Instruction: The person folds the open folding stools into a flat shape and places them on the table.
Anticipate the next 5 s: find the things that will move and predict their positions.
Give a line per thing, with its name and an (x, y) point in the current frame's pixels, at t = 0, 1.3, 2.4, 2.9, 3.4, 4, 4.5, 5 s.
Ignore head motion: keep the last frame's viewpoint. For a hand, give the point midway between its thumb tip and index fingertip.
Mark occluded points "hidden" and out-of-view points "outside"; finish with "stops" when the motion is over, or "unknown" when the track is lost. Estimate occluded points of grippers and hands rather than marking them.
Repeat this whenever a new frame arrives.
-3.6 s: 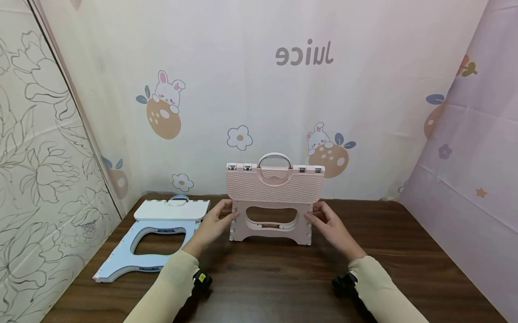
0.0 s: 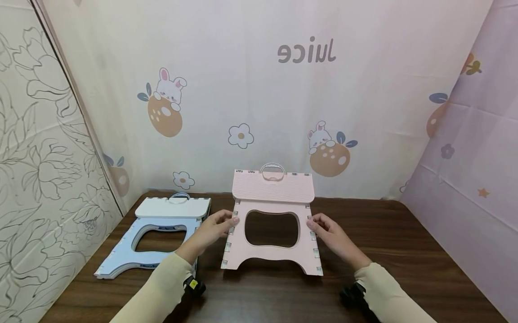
pink folding stool: (273, 216) (272, 225) (272, 228) (273, 230) (275, 231) (284, 230) (299, 230) (313, 231)
left hand: (246, 219) (245, 225) (243, 229) (243, 231) (246, 232) (255, 230) (271, 230) (285, 233)
right hand: (317, 224) (315, 230) (315, 236) (316, 236) (318, 237) (327, 238) (343, 237) (358, 236)

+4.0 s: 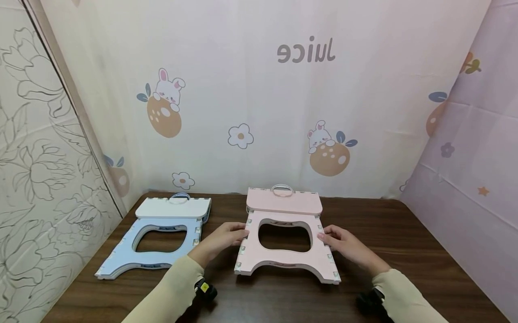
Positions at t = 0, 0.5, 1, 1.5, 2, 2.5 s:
pink folding stool: (285, 230) (300, 229) (314, 230) (328, 232) (337, 234) (349, 235)
left hand: (256, 230) (271, 230) (286, 232) (299, 237) (308, 238) (320, 240)
right hand: (328, 237) (343, 235) (358, 235) (374, 236) (383, 238) (396, 239)

